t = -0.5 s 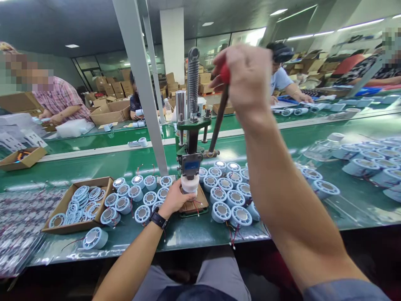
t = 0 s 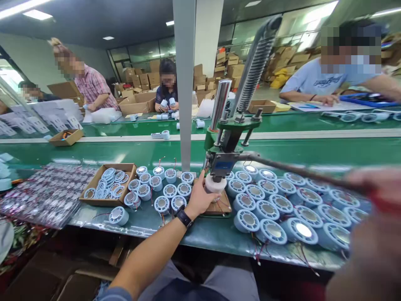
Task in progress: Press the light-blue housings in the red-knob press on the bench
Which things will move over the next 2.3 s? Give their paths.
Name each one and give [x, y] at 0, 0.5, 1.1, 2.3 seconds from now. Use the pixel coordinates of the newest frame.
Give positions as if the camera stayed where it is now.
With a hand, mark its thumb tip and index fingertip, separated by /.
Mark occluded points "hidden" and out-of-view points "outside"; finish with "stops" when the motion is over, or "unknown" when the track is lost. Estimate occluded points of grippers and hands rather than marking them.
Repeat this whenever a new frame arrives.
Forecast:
light-blue housing with wires: [214, 192] [167, 228] [156, 218] [181, 228]
light-blue housing with wires: [179, 204] [179, 204] [181, 207] [188, 209]
left hand: [222, 195]/[208, 170] [170, 234]/[167, 213] [159, 224]/[162, 201] [189, 191]/[195, 182]

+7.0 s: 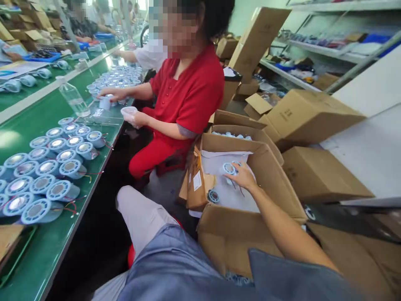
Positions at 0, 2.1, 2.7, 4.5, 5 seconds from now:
right hand: [223, 172]/[228, 163] outside outside unknown

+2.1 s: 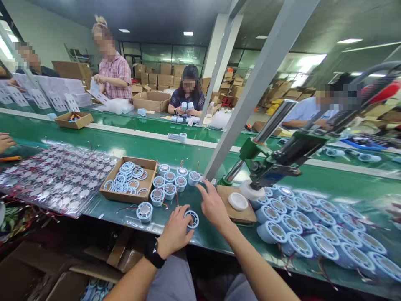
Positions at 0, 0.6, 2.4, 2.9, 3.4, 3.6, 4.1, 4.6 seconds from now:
press lever with red knob: [357, 113] [357, 113] [336, 127] outside [350, 135] [352, 121] [372, 119] [372, 119]
light-blue housing with wires: [194, 178] [213, 215] [244, 197] [242, 198] [246, 201] [237, 205] [209, 191] [209, 191]
light-blue housing with wires: [182, 173] [182, 173] [182, 173] [182, 173] [182, 173] [182, 173] [182, 173] [195, 168]
left hand: [190, 229]/[193, 225] [188, 230]/[196, 207] [251, 202]/[249, 187] [252, 209]/[245, 184] [260, 214]/[245, 186] [245, 216]/[237, 195] [192, 200]/[198, 191] [151, 161]/[148, 165]
right hand: [193, 195]/[192, 184] [216, 222]/[208, 210] outside/[371, 73] outside outside/[393, 84] outside [189, 175]/[178, 169] [198, 178]/[195, 162]

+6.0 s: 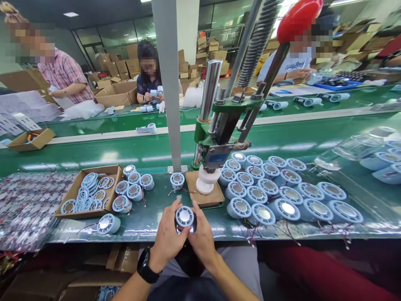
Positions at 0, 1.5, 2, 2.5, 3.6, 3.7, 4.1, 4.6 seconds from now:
press lever with red knob: [276, 65] [338, 152] [272, 71] stops
light-blue housing with wires: [184, 218] [206, 184] [161, 186] [165, 184] stops
light-blue housing with wires: [108, 224] [108, 224] [108, 224] [108, 224] [197, 223] [196, 222] [193, 223] [184, 221]
light-blue slotted ring: hidden hidden hidden hidden [166, 220] [166, 218] [171, 220] [184, 218]
left hand: [183, 225]/[180, 201] [212, 188]/[194, 162] [164, 195]/[156, 183] unknown
right hand: [186, 222]/[191, 202] outside/[348, 124] [193, 185]/[187, 183] [145, 210]/[138, 210] [195, 233]/[193, 228] [194, 231]/[194, 228] [193, 229]/[191, 210] [187, 228]/[190, 203]

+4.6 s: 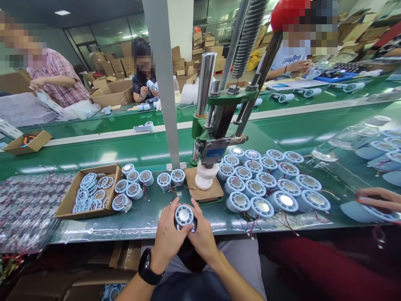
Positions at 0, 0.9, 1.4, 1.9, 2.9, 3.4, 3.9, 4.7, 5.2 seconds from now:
press lever with red knob: [269, 57] [269, 57] [269, 57] [269, 57] [261, 70] [257, 77] [259, 67] stops
light-blue housing with wires: [184, 217] [184, 218] [184, 219] [184, 217] [205, 179] [201, 189] [179, 194] stops
light-blue slotted ring: [184, 214] [184, 215] [184, 216] [184, 214] [196, 196] [202, 186] [179, 192] stops
light-blue slotted ring: hidden hidden hidden hidden hidden hidden hidden [93, 179] [69, 219]
left hand: [183, 223]/[178, 198] [186, 223]/[173, 200] [186, 224]/[174, 201] [187, 222]/[182, 204] [212, 187]/[202, 164] [206, 202]/[198, 181] [152, 203]/[150, 188] [93, 182]/[96, 182] [72, 219]/[69, 219]
right hand: [187, 224]/[190, 199] [185, 223]/[187, 201] [186, 224]/[186, 200] [286, 81]/[273, 57] unknown

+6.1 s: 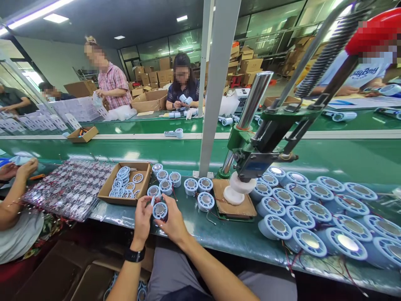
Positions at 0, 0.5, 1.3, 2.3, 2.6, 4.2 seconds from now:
press lever with red knob: [335, 85] [335, 85] [335, 85] [335, 85] [335, 85] [314, 96]
light-blue housing with wires: [160, 212] [170, 207] [206, 228] [200, 225] [200, 224] [239, 191]
light-blue slotted ring: [152, 202] [145, 206] [181, 222] [200, 222] [201, 222] hidden
left hand: [152, 204]/[150, 199] [140, 204]/[145, 199] [179, 224]/[175, 208] [199, 230]/[197, 205] [200, 230]/[200, 204] [247, 198]/[243, 181]
right hand: [159, 222]/[162, 195] [168, 215]/[171, 191] [206, 235]/[201, 223] [205, 233]/[208, 211] [204, 233]/[211, 210] outside/[320, 31]

